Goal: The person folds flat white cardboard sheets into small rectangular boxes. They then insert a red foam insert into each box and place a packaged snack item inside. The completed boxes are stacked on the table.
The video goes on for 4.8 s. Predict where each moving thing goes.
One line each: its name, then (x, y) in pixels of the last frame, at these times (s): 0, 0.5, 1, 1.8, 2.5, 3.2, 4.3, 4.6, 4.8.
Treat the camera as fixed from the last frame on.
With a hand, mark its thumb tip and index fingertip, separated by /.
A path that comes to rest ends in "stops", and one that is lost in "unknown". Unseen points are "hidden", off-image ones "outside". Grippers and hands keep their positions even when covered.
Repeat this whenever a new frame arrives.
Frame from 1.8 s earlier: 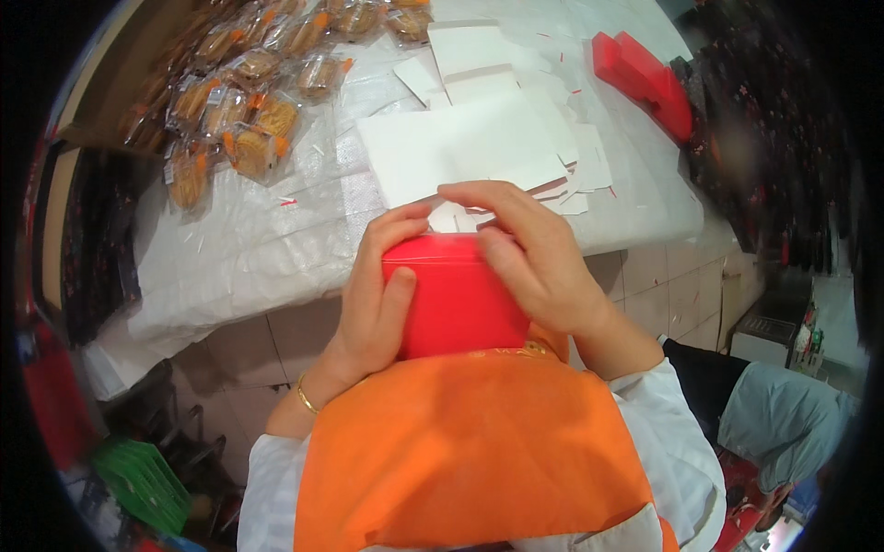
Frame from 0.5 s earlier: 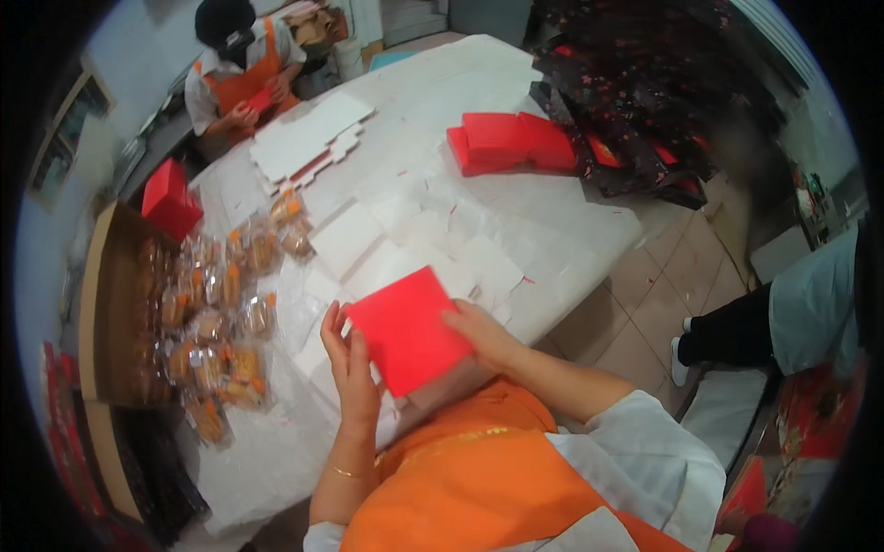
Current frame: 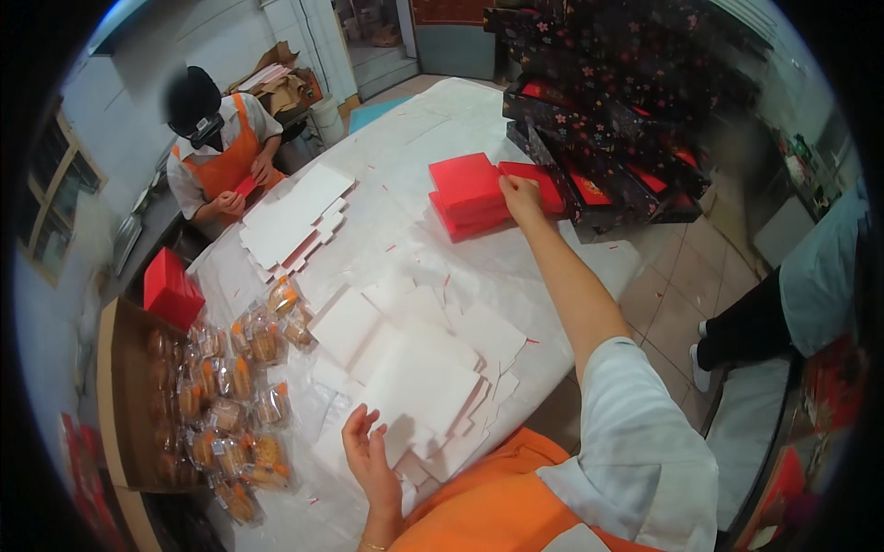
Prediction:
red cardboard box: (466, 184) (442, 175) stops
red cardboard box: (541, 185) (537, 187) (535, 185) (518, 171) (493, 150) (485, 154) stops
red folding box with white inside: (412, 391) (412, 391) (412, 391) (412, 391) (412, 391) (412, 391) (409, 388) (397, 377) (403, 410)
left hand: (373, 431)/(364, 410) (361, 435)/(361, 414) (361, 431)/(365, 416) (358, 440)/(362, 428) (369, 445)/(372, 432) (359, 466)/(358, 455) (362, 461)/(369, 452) (339, 454)/(350, 441) (313, 439)/(319, 427)
right hand: (501, 178)/(513, 180) (539, 193)/(567, 211) (544, 194)/(560, 202) (539, 188)/(545, 195) (515, 168)/(515, 167) (486, 211)/(487, 214) (389, 470)/(361, 455) (406, 445)/(393, 448) (456, 457)/(445, 465)

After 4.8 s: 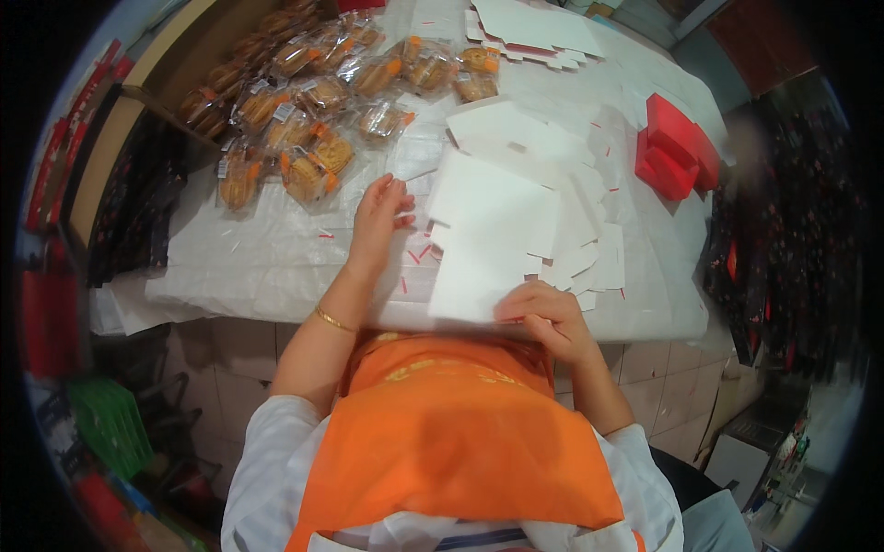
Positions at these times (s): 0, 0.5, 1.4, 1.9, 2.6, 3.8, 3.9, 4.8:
red folding box with white inside: (490, 235) (477, 243) (469, 281) (474, 284) (475, 306) (475, 313) stops
left hand: (394, 181)/(400, 179) (427, 233)/(420, 198) (451, 315)/(457, 294) (462, 304)/(468, 288) (453, 291)/(454, 281) (450, 306)/(450, 285) (450, 306)/(450, 285) (438, 295)/(463, 297)
right hand: (528, 316)/(508, 313) (564, 279)/(550, 283) (515, 304)/(516, 284) (522, 312)/(522, 303) (480, 243)/(474, 244) (493, 285)/(480, 279) (493, 285)/(481, 280) (494, 287)/(494, 287)

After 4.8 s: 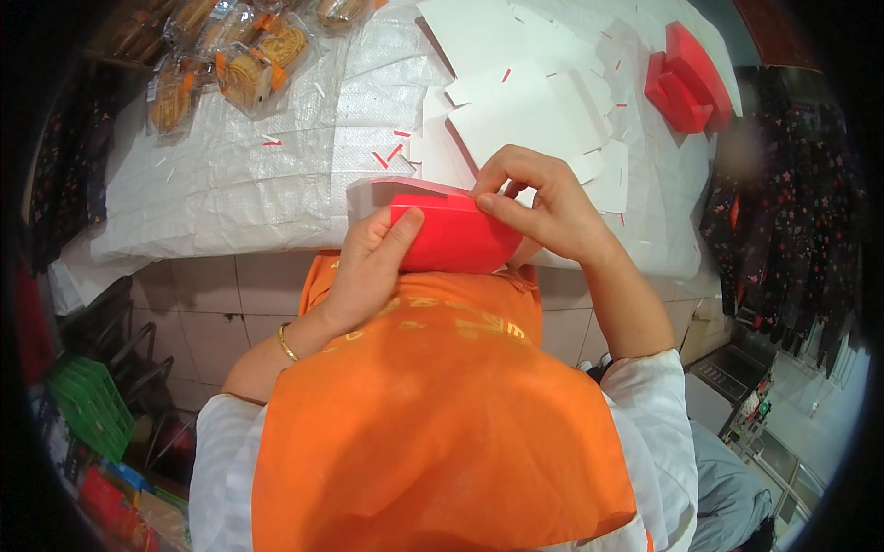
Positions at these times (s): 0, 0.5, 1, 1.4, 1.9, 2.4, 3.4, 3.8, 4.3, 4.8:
red folding box with white inside: (450, 229) (453, 233) (450, 232) (449, 231) (449, 230) (447, 231) (458, 215) (465, 163) (492, 253) (489, 282)
left hand: (415, 209)/(446, 212) (417, 212)/(446, 218) (409, 205)/(441, 210) (410, 201)/(440, 206) (407, 197)/(439, 203) (404, 197)/(437, 202) (443, 158)/(450, 139) (401, 152)/(371, 85) (393, 192)/(414, 174) (413, 185)/(401, 215)
right hand: (487, 200)/(487, 201) (491, 212)/(491, 209) (484, 205)/(480, 197) (483, 204)/(471, 195) (488, 205)/(467, 201) (490, 213)/(464, 207) (482, 183)/(461, 124) (537, 148)/(550, 83) (591, 200)/(551, 178) (604, 201)/(566, 214)

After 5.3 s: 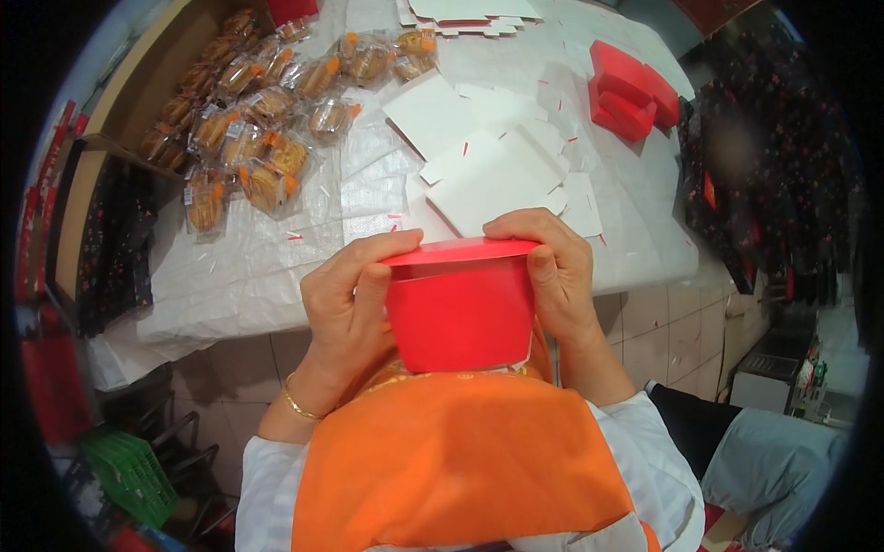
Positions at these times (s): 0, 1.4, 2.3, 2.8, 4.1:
red folding box with white inside: (459, 306) (456, 309) (432, 238) (476, 279) (481, 292)
left hand: (392, 258)/(405, 243) (413, 266)/(429, 254) (399, 252)/(361, 174) (429, 251)/(423, 222) (439, 256)/(439, 233)
right hand: (519, 236)/(498, 231) (510, 274)/(480, 263) (467, 254)/(473, 194) (537, 210)/(508, 203) (543, 227)/(518, 234)

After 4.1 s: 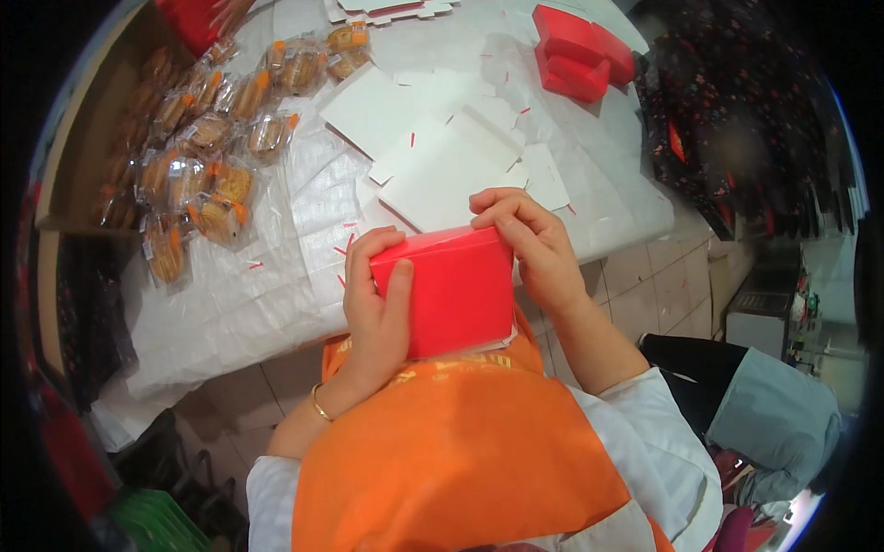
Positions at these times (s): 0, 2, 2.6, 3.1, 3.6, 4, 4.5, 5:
red folding box with white inside: (449, 293) (414, 313) (420, 317) (369, 293) (365, 283) (360, 283) (401, 307) (409, 316)
mooncake in clear wrapper: (269, 134) (269, 134) (269, 134) (269, 134) (275, 135) (292, 96) (347, 256) hidden
left hand: (400, 262)/(396, 238) (350, 319)/(353, 281) (348, 307)/(360, 305) (305, 291)/(324, 304) (320, 290)/(316, 273) (296, 287)/(319, 274) (348, 293)/(350, 280) (347, 308)/(349, 287)
right hand: (504, 215)/(478, 225) (472, 251)/(444, 249) (477, 249)/(475, 278) (347, 128)/(344, 112) (268, 158)/(290, 115) (304, 103)/(307, 60) (405, 255)/(357, 216) (475, 242)/(461, 214)

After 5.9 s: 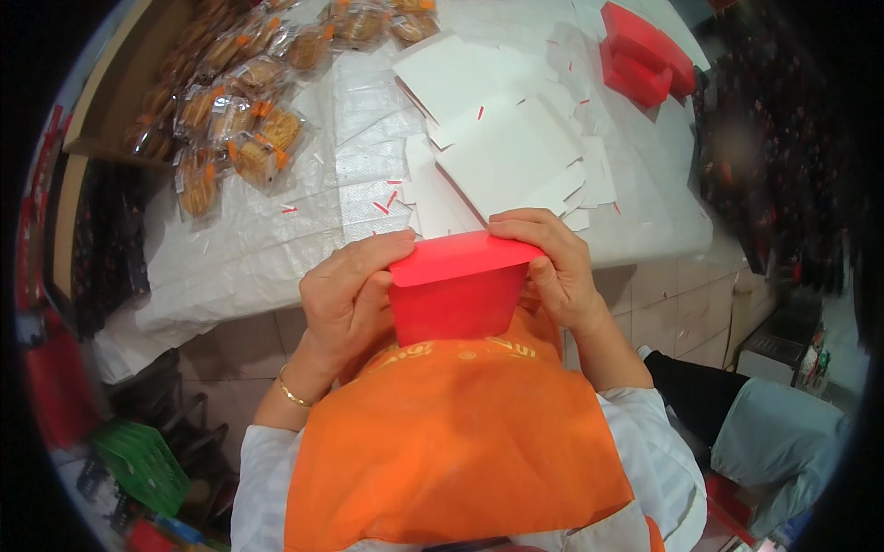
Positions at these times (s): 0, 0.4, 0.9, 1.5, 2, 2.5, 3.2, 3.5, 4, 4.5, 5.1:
red folding box with white inside: (459, 290) (474, 287) (473, 282) (472, 281) (474, 282) (474, 254) (671, 59) (671, 54) (672, 28) stops
flat white cardboard sheet: (508, 157) (508, 157) (508, 157) (508, 157) (508, 157) (508, 157) (508, 157) (508, 157) (508, 157) (468, 179) (463, 176)
left hand: (386, 263)/(402, 244) (399, 251)/(412, 238) (395, 260)/(416, 245) (401, 261)/(424, 245) (413, 279)/(430, 257) (421, 232)/(412, 205) (426, 195)/(418, 157) (404, 202)/(405, 172) (405, 190)/(401, 164) (416, 199)/(397, 164) (414, 203)/(393, 168)
right hand: (523, 253)/(501, 229) (530, 249)/(507, 231) (531, 256)/(497, 245) (535, 269)/(497, 249) (519, 277)/(497, 256) (479, 247)/(495, 204) (681, 82)/(669, 80) (682, 68)/(672, 68) (596, 124)/(596, 113) (529, 173)/(539, 137) (525, 169)/(527, 134)

